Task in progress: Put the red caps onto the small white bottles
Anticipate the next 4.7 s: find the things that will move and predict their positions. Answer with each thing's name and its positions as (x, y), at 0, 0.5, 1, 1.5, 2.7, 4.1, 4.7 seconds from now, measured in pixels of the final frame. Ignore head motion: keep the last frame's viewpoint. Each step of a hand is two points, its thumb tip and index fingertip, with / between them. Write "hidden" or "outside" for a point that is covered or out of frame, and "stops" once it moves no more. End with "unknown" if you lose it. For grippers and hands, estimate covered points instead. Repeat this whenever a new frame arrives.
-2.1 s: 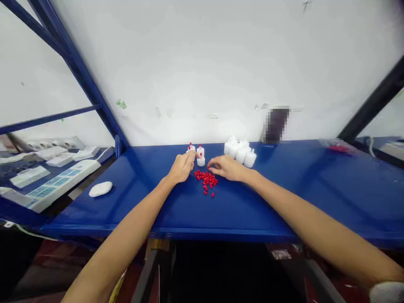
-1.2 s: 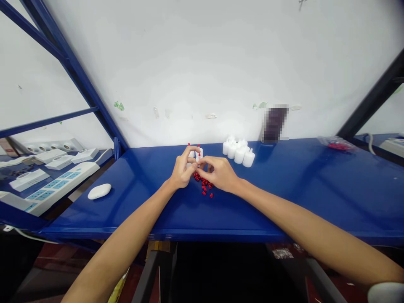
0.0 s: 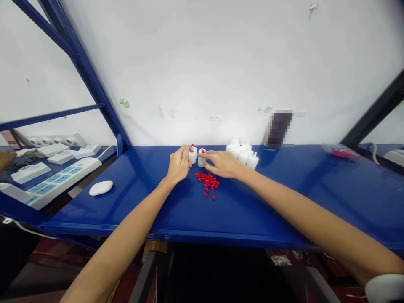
small white bottle: hidden (177, 160) (164, 155) hidden (189, 159) (208, 159) (211, 163)
left hand: (188, 147)/(193, 153) (174, 152)/(177, 154) (162, 151)/(159, 148) unknown
right hand: (206, 164)/(197, 156) (238, 150)/(240, 147) (221, 181)/(216, 180) (197, 168)/(200, 169) (211, 174)/(206, 176) (212, 162)/(203, 159) (235, 147)/(233, 147)

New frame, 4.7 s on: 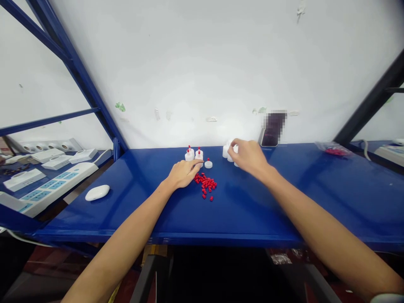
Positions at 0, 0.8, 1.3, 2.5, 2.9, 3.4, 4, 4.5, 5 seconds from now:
small white bottle: (237, 155) (220, 163) (204, 166) (189, 161) (197, 161) (196, 164) (195, 159) (192, 161) (205, 151)
small red cap: hidden hidden hidden hidden (203, 160) (201, 164) (197, 159) (195, 156) (209, 146)
left hand: (199, 164)/(203, 162) (196, 157)/(203, 159) (200, 154)/(206, 152) (194, 156)/(191, 169) (197, 157)/(202, 159) (197, 160)/(200, 165) (198, 160)/(191, 171) (188, 150)/(194, 166) (185, 148)/(189, 165)
right hand: (231, 148)/(230, 148) (218, 166)/(212, 158) (200, 174)/(197, 152) (211, 169)/(202, 169) (205, 164)/(203, 158) (204, 166)/(200, 163) (201, 172)/(198, 170) (201, 177)/(191, 167) (211, 164)/(203, 151)

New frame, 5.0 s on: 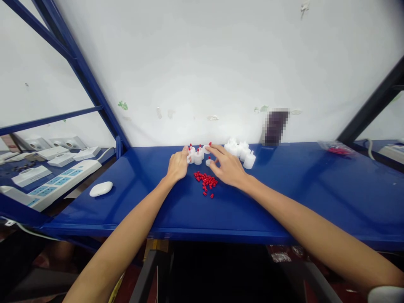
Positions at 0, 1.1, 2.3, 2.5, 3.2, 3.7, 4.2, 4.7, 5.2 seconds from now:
left hand: (186, 146)/(190, 163) (193, 152)/(192, 166) (201, 161)/(196, 171) (197, 154)/(198, 167) (193, 152)/(195, 157) (195, 154)/(197, 161) (194, 154)/(198, 162) (196, 154)/(200, 162) (199, 157)/(207, 150)
right hand: (212, 162)/(204, 150) (218, 182)/(218, 183) (206, 173)/(199, 167) (203, 175)/(193, 166) (215, 164)/(210, 163) (211, 175)/(210, 178) (211, 172)/(210, 173) (209, 171)/(206, 171) (200, 161)/(199, 161)

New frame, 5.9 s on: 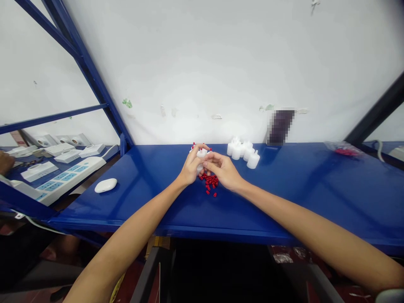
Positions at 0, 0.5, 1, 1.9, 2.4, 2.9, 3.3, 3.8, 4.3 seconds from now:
small white bottle: (200, 167) (199, 166) (214, 167) (206, 162) stops
left hand: (204, 158)/(208, 150) (202, 154)/(204, 151) (191, 148)/(195, 154) (202, 159)/(203, 166) (203, 157)/(211, 150) (200, 162)/(205, 151) (198, 154)/(202, 148) (195, 150)/(198, 153) (193, 154)/(198, 157)
right hand: (202, 163)/(203, 162) (206, 173)/(200, 173) (217, 166)/(209, 164) (218, 175)/(214, 177) (206, 166)/(205, 163) (205, 164)/(207, 167) (203, 175)/(193, 166) (211, 166)/(203, 155) (217, 158)/(210, 153)

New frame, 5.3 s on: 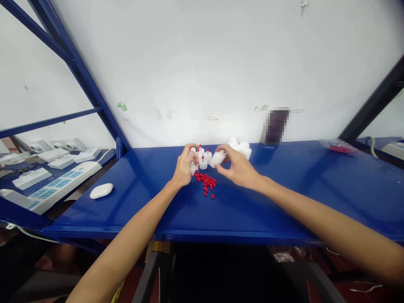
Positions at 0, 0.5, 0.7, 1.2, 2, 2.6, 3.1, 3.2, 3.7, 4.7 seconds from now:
small white bottle: (218, 157) (197, 162) (192, 158) (183, 155) (196, 160) (195, 161) (190, 160) (192, 161) (205, 157) hidden
left hand: (194, 152)/(199, 149) (197, 153)/(203, 154) (197, 155)/(200, 157) (180, 144)/(188, 152) (200, 158)/(201, 164) (199, 157)/(200, 167) (191, 150)/(193, 164) (195, 151)/(195, 166) (186, 148)/(190, 164) (194, 156)/(195, 168)
right hand: (218, 166)/(215, 154) (200, 167)/(191, 159) (212, 157)/(207, 152) (209, 175)/(203, 176) (207, 155)/(206, 156) (203, 159)/(202, 159) (209, 166)/(208, 165) (207, 171)/(201, 166) (206, 163)/(200, 153) (204, 172)/(195, 172)

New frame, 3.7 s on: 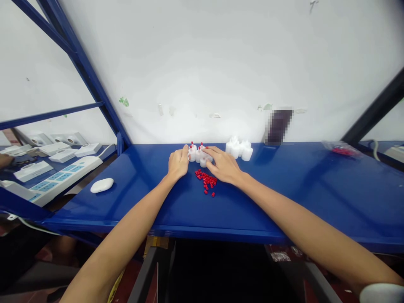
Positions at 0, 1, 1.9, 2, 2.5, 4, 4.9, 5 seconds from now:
left hand: (187, 145)/(190, 161) (195, 154)/(196, 165) (201, 160)/(197, 170) (204, 164)/(198, 169) (199, 158)/(195, 169) (200, 157)/(203, 159) (201, 161)/(201, 154) (197, 159)/(198, 151)
right hand: (207, 160)/(200, 151) (204, 170)/(195, 170) (201, 167)/(200, 161) (203, 169)/(200, 162) (202, 170)/(196, 168) (203, 166)/(204, 163) (201, 163)/(201, 165) (203, 163)/(206, 169)

